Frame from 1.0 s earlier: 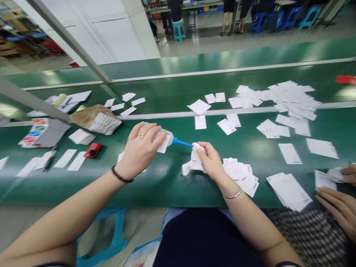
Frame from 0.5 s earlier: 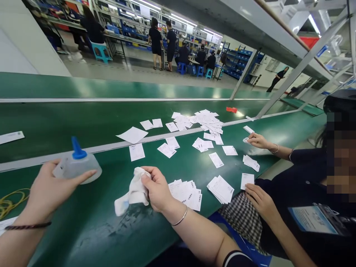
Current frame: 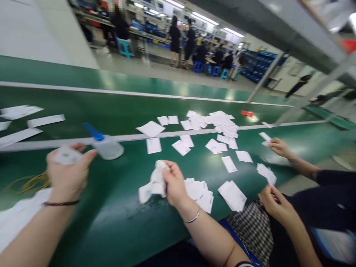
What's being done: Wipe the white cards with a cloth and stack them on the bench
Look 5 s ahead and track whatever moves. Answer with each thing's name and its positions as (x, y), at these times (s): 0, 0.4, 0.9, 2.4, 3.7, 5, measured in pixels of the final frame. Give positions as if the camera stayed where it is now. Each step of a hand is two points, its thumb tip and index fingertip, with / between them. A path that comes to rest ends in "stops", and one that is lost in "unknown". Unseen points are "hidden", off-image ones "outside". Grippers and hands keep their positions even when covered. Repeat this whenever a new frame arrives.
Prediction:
white cloth: (155, 182) (149, 189) (133, 197) (137, 196) (144, 203) (151, 191)
white printed card: (68, 155) (125, 181) (131, 181) (127, 181) (128, 177) (131, 181)
left hand: (105, 146)/(86, 147) (102, 168)/(136, 167) (107, 170)/(138, 169) (102, 173)/(135, 169) (102, 167)/(130, 167) (113, 168)/(139, 166)
right hand: (166, 165)/(165, 162) (149, 184)/(149, 173) (139, 195)/(128, 195) (144, 192)/(132, 190) (144, 192)/(137, 190) (152, 183)/(149, 178)

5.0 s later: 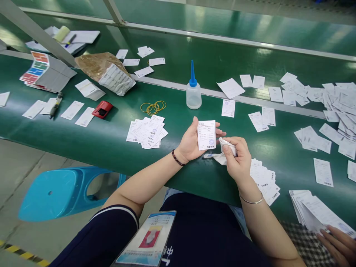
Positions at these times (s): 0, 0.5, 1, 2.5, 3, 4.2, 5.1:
white cloth: (222, 152) (216, 146) (215, 158) (219, 162) (217, 162) (211, 164) (202, 170)
white printed card: (207, 135) (211, 142) (204, 135) (203, 135) (203, 135) (205, 137) (206, 138)
left hand: (196, 116)/(219, 124) (201, 123)/(226, 133) (193, 116)/(218, 124) (192, 117)/(216, 120) (191, 117)/(215, 123) (195, 121)/(218, 125) (195, 123)/(216, 128)
right hand: (226, 145)/(223, 140) (219, 147)/(213, 144) (216, 151)/(210, 151) (219, 149)/(214, 149) (216, 148)/(213, 150) (214, 149)/(209, 148) (206, 153)/(203, 153)

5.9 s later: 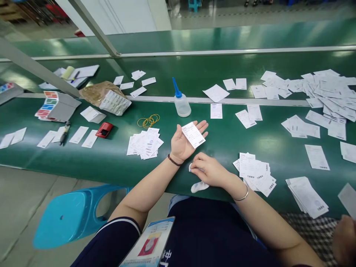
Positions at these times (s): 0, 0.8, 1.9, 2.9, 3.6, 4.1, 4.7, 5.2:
white cloth: (199, 183) (205, 187) (196, 186) (221, 152) (223, 151) (224, 149) (210, 164) (211, 158)
white printed card: (194, 135) (265, 164) hidden hidden hidden hidden hidden hidden
white printed card: (216, 111) (216, 111) (218, 110) (210, 127) (201, 121) (204, 130) (208, 136) (208, 137)
left hand: (180, 122)/(199, 122) (264, 166)/(269, 155) (216, 120)/(220, 100) (211, 133)/(202, 120) (199, 124)/(204, 123) (195, 125)/(214, 131) (201, 132)/(219, 135) (202, 134)/(219, 135)
right hand: (193, 169)/(191, 171) (200, 164)/(195, 168) (191, 171)/(191, 172) (218, 137)/(216, 137) (217, 139)/(218, 134) (218, 141)/(222, 135) (211, 147)/(206, 147) (214, 143)/(210, 142)

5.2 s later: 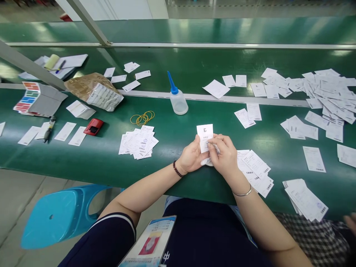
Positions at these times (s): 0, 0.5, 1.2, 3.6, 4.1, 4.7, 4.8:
white cloth: (207, 160) (207, 161) (219, 151) hidden (199, 178) stops
large white paper slip: (216, 89) (216, 89) (216, 89) (216, 89) (220, 87) (191, 82) (191, 82)
left hand: (198, 134)/(217, 135) (199, 133)/(217, 135) (193, 128)/(212, 128) (228, 139)/(230, 130) (217, 90)/(218, 96) (218, 91)/(220, 89) (223, 98)/(225, 95)
right hand: (211, 145)/(207, 143) (212, 144)/(209, 143) (219, 140)/(219, 138) unknown

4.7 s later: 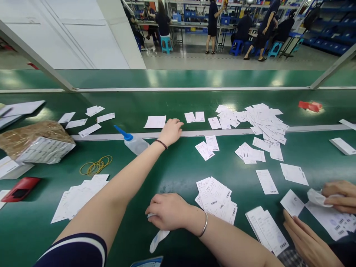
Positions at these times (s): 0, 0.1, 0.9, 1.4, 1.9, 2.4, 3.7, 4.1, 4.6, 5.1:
white cloth: (159, 237) (158, 237) (158, 238) (158, 234) (150, 217) (160, 220) (178, 189) (161, 203) (159, 226) (167, 213)
white printed card: (200, 116) (200, 116) (200, 116) (200, 116) (201, 116) (190, 120) (77, 194) hidden hidden hidden
left hand: (178, 129)/(182, 126) (184, 134)/(186, 130) (184, 136)/(185, 134) (194, 123)/(194, 106) (199, 124)/(203, 109) (188, 122)/(187, 122) (82, 189)/(79, 176) (134, 173)/(135, 159) (170, 167)/(171, 162) (170, 166)/(171, 162)
right hand: (149, 220)/(147, 215) (148, 220)/(147, 215) (149, 219)/(146, 214) (147, 220)/(145, 215) (146, 222)/(144, 215) (148, 215)/(146, 210) (168, 180)/(173, 176) (155, 200)/(157, 193) (155, 209)/(155, 205) (174, 209)/(179, 188)

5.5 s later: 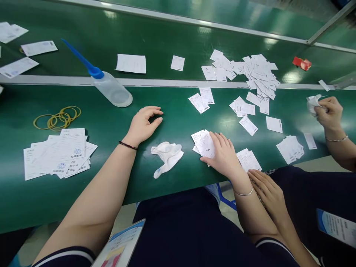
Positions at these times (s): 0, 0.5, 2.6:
pile of white cards: (205, 144) (208, 147) (212, 146)
left hand: (162, 118)/(163, 115) (177, 164)/(178, 145) (206, 157)/(197, 139)

